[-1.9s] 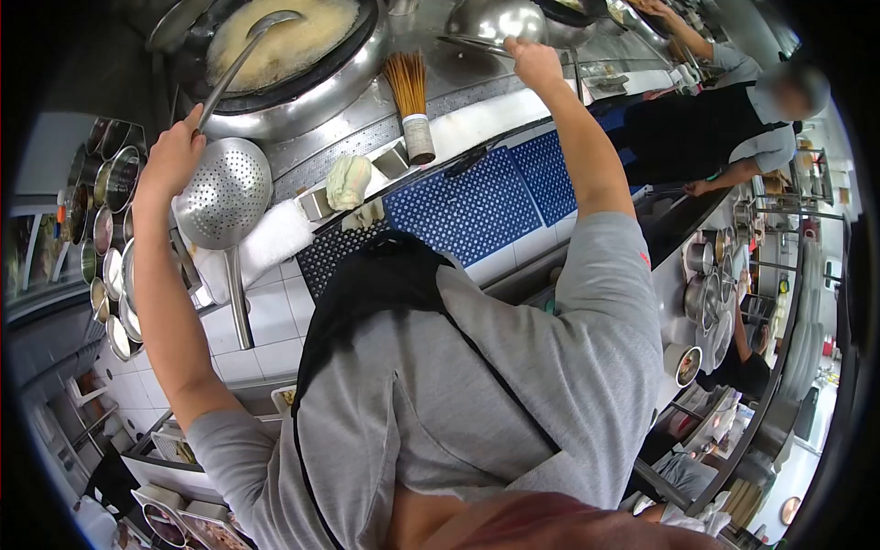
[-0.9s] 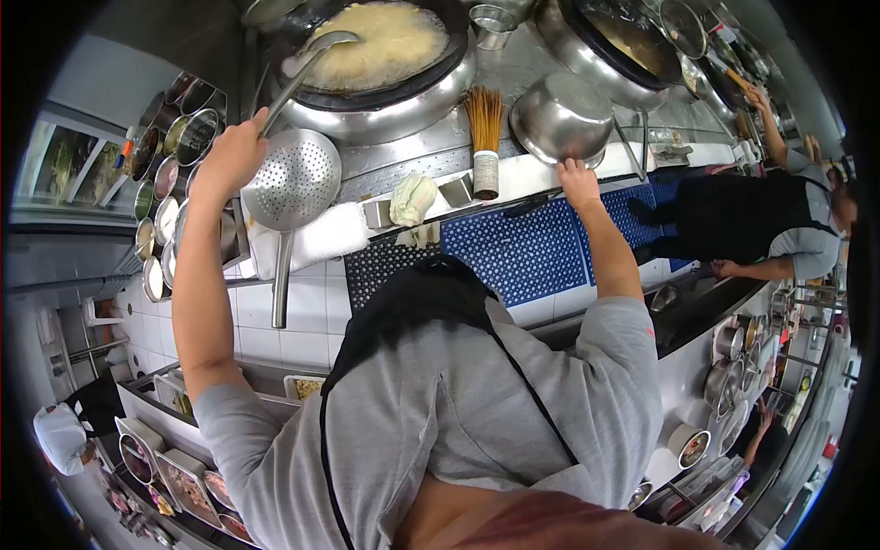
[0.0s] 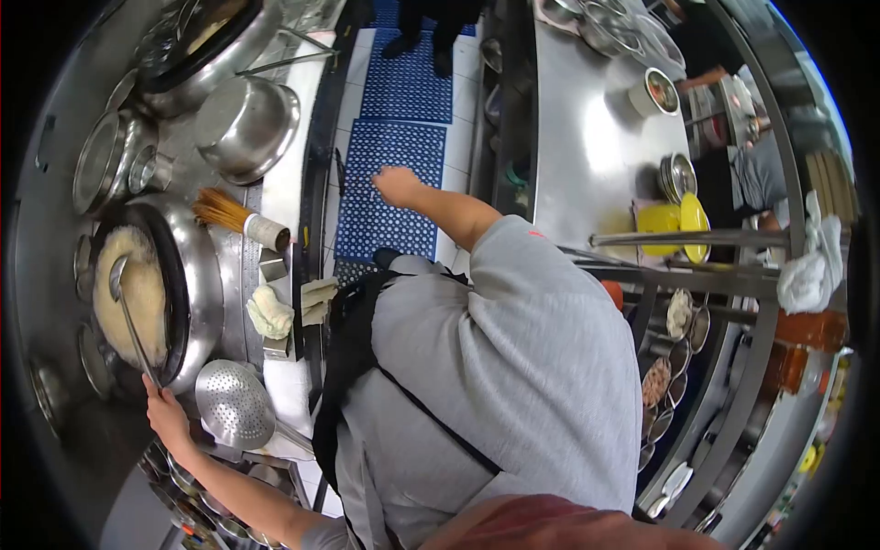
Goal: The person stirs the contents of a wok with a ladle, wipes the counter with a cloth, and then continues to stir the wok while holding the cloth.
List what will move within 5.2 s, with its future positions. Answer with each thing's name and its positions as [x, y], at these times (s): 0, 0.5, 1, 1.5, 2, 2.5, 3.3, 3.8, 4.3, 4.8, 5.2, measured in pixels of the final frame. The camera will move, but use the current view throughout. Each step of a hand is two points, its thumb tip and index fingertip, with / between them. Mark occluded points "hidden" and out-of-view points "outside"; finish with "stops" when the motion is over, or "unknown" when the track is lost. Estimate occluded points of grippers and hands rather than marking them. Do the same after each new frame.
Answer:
long steel ladle with wooden handle: [131, 327] [142, 370] [158, 396] [147, 320] [132, 306] [139, 317] [142, 297] [144, 316] [132, 315] [156, 286] [148, 291]
left hand: [163, 392]/[143, 374] [177, 425]/[159, 412] [196, 437]/[173, 417] [147, 335]/[168, 310] [239, 341]/[250, 331] [386, 380]/[390, 384] [364, 379]/[365, 377] [377, 395]/[382, 395] [363, 388]/[368, 387] [362, 386]/[366, 385] [378, 393]/[383, 392]
right hand: [386, 193]/[381, 184] [452, 236]/[456, 236] [252, 306]/[258, 310] [194, 341]/[175, 310] [171, 285]/[161, 275] [170, 268]/[152, 261] [189, 260]/[170, 257] [185, 281]/[162, 285] [177, 239]/[145, 253] [210, 221]/[179, 229] [200, 256]/[176, 257]

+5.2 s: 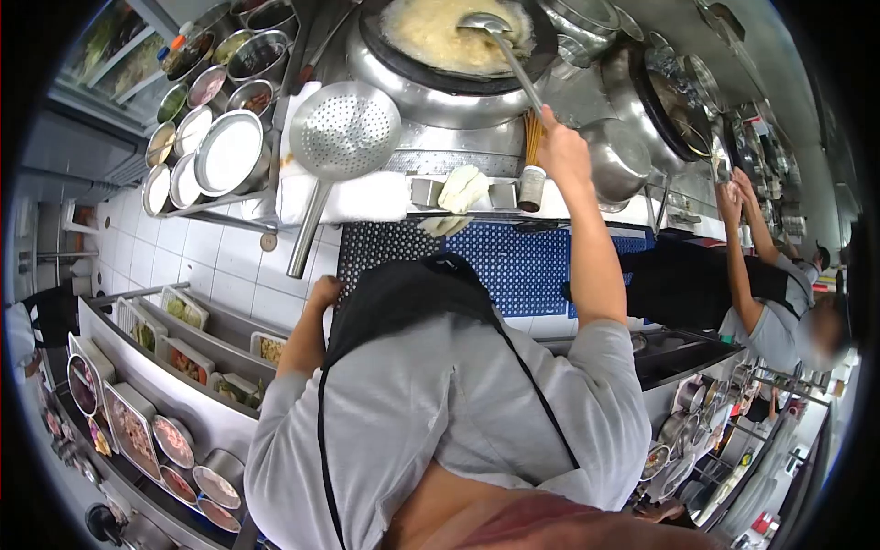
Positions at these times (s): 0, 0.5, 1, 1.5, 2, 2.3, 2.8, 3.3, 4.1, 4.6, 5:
long steel ladle with wooden handle: [518, 71] [483, 51] [523, 70] [550, 102] [513, 65] [486, 47] [490, 72] [556, 75] [522, 80] [494, 53] [543, 52]
perforated steel skimmer: [342, 140] [342, 140] [342, 140] [342, 140] [342, 140] [342, 140] [342, 140] [342, 140] [343, 140] [333, 127] outside
left hand: [342, 287]/[340, 291] [342, 292]/[340, 295] [347, 282]/[344, 283] [345, 274]/[345, 271] [342, 289]/[339, 292] [340, 292]/[337, 289] [313, 254]/[331, 262] [272, 223]/[303, 230] [277, 224]/[301, 229] [316, 253]/[316, 231] [351, 70]/[334, 45]
right hand: [548, 141]/[546, 112] [507, 108]/[512, 81] [594, 157]/[593, 121] [607, 180]/[603, 147] [539, 127]/[539, 102] [508, 103]/[509, 81] [537, 135]/[533, 105] [624, 170]/[620, 131] [562, 140]/[557, 115] [521, 122]/[527, 95] [553, 106]/[553, 93]

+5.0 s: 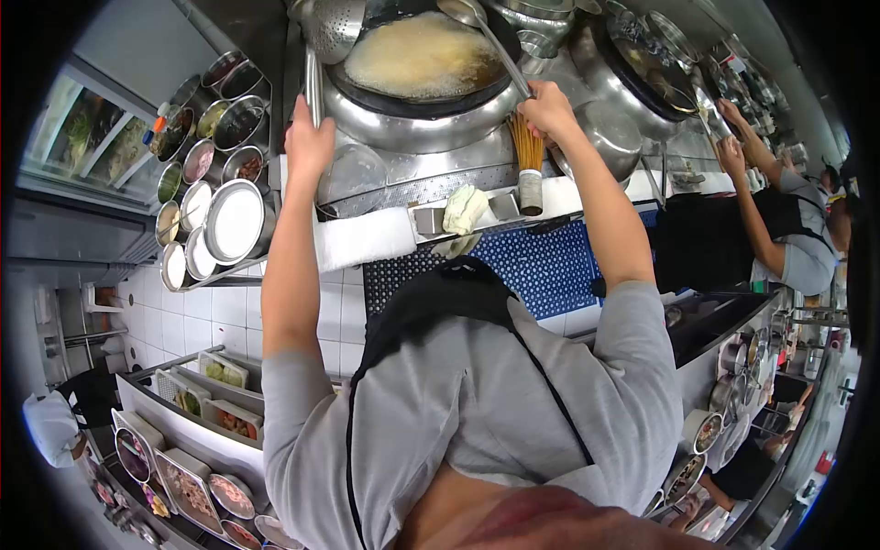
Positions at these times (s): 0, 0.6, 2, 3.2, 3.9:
long steel ladle with wooden handle: [503, 56] [470, 76] [490, 88] [465, 58] [503, 85]
perforated steel skimmer: [330, 27] [371, 28] [376, 32] [343, 29] [331, 25]
left hand: [327, 123]/[305, 102] [378, 85]/[370, 85] [368, 99]/[350, 81] [365, 123]/[329, 106] [326, 100]/[299, 76]
right hand: [527, 108]/[524, 94] [465, 100]/[465, 104] [539, 166]/[537, 124] [496, 109]/[489, 89] [553, 149]/[547, 113]

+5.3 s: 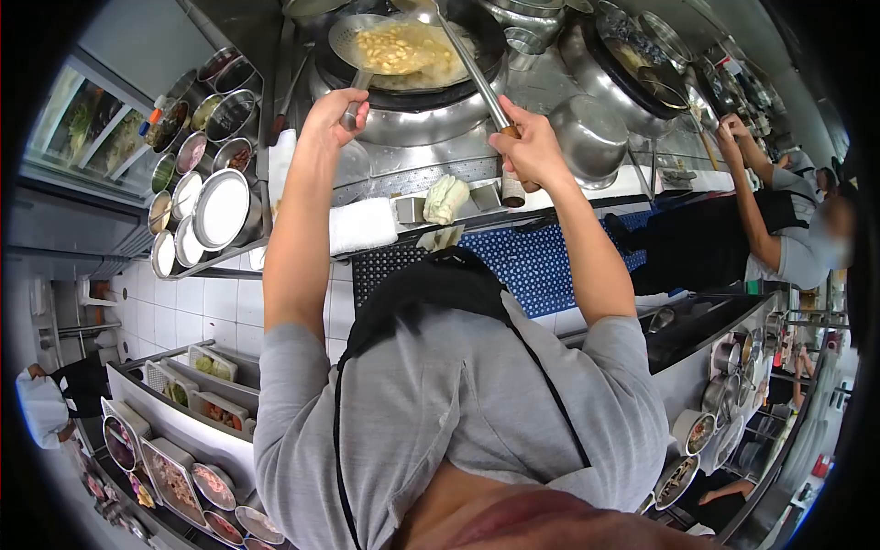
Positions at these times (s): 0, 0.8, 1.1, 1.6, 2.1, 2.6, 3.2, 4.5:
long steel ladle with wooden handle: [472, 69] [490, 87] [503, 98] [461, 66] [434, 71] [465, 87] [463, 59] [513, 91]
perforated steel skimmer: [377, 49] [365, 8] [338, 17] [325, 23] [318, 26] [315, 29] stops
left hand: [364, 93]/[360, 97] [334, 87]/[313, 59] [332, 103]/[327, 95] [330, 110]/[324, 99] [328, 118]/[299, 101] [322, 114]/[296, 96] [317, 118]/[288, 101] [312, 112]/[284, 96]
right hand: [496, 140]/[503, 102] [550, 178]/[544, 131] [573, 168]/[555, 128] [504, 120]/[491, 94] [477, 119]/[464, 94] [534, 141]/[512, 107] [498, 116]/[496, 92] [602, 159]/[576, 116]

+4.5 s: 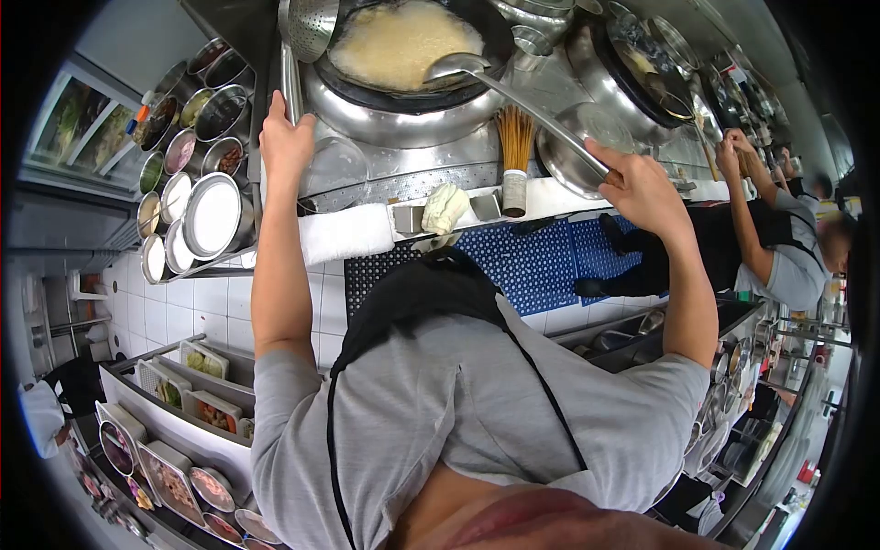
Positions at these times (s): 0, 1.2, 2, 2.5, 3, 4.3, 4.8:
long steel ladle with wooden handle: [527, 107] [458, 88] [481, 87] [482, 82] [505, 105] [453, 94] [460, 111]
perforated steel skimmer: [307, 29] [385, 47] [370, 17] [348, 25] [296, 56] [271, 95] [293, 71]
left hand: [308, 118]/[277, 99] [401, 76]/[397, 77] [347, 96]/[323, 69] [329, 124]/[304, 94] [298, 169]/[288, 143] [286, 207]/[283, 194] [287, 187]/[285, 182]
right hand: [613, 188]/[590, 140] [470, 139]/[478, 118] [516, 180]/[521, 141] [535, 167]/[530, 125] [572, 177]/[556, 142] [506, 147]/[490, 115] [580, 208]/[584, 209]

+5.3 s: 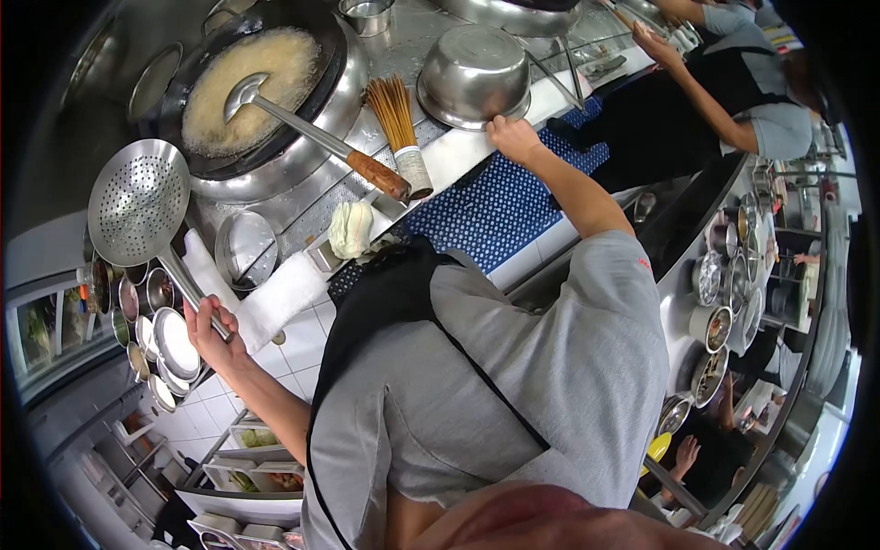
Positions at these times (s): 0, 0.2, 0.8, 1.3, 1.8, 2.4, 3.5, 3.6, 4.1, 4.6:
long steel ladle with wooden handle: [311, 132] [311, 132] [311, 132] [311, 132] [305, 99] [260, 74] [365, 87] [354, 90] [297, 79] [268, 105]
perforated steel skimmer: [142, 209] [142, 208] [142, 208] [145, 204] [138, 223] [138, 232] [132, 214] [133, 212] [135, 229] [136, 240]
steel mixing bowl: [473, 77] [470, 55] [463, 19] [436, 11] stops
left hand: [204, 299]/[196, 289] [204, 298]/[196, 288] [209, 300]/[199, 290] [212, 293]/[203, 284] [210, 304]/[197, 286] [211, 313]/[198, 292] [201, 292]/[186, 274] [201, 292]/[186, 273] [208, 311]/[191, 291] [209, 314]/[191, 295]
right hand: [497, 134]/[499, 132] [490, 104]/[491, 101] [503, 28]/[505, 31] [442, 40]/[439, 58] [362, 134]/[341, 114] [269, 103]/[274, 106] [445, 126]/[419, 88] [426, 126]/[402, 92] [340, 118]/[331, 96] [299, 139]/[292, 116]

